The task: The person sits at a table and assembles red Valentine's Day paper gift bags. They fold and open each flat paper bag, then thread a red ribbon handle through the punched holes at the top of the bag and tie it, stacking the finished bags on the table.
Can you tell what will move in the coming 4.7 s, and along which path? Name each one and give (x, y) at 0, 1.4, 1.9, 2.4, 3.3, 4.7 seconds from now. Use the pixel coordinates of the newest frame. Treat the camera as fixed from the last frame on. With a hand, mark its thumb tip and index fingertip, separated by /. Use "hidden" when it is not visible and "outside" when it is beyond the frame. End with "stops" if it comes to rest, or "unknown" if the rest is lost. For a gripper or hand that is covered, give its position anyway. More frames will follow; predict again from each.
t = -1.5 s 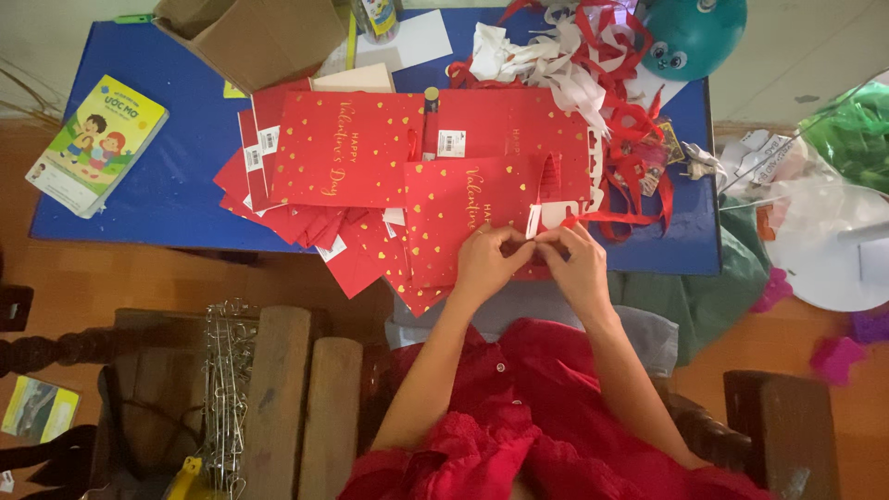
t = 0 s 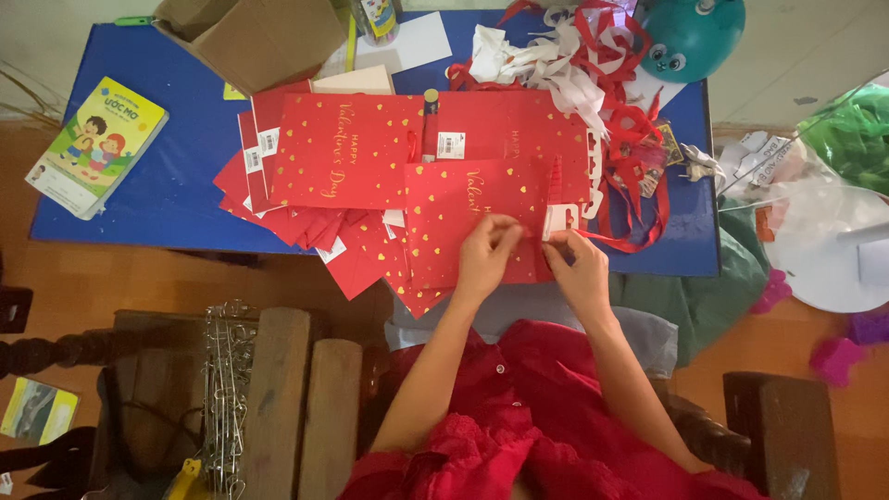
red ribbon handle: (608, 242) (499, 223) (491, 222) (489, 222) (485, 227) (497, 235)
left hand: (518, 229)/(516, 224) (508, 223)/(512, 224) (513, 229)/(515, 230) (499, 222)/(504, 224) (524, 245)/(520, 243) (456, 215)/(473, 216)

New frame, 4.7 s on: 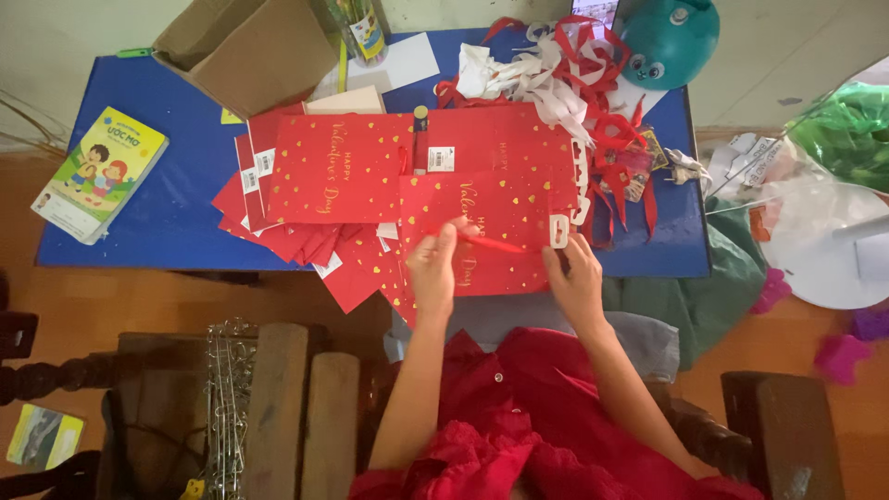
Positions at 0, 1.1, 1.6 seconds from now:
red Valentine's Day paper gift bag: (475, 233) (473, 250) (455, 261)
red ribbon handle: (490, 243) (479, 263) (507, 278)
left hand: (449, 226)/(466, 226) (390, 226)/(402, 212) (501, 240)/(503, 240)
right hand: (546, 249)/(553, 247) (541, 257)/(545, 248) (533, 249)/(536, 227)

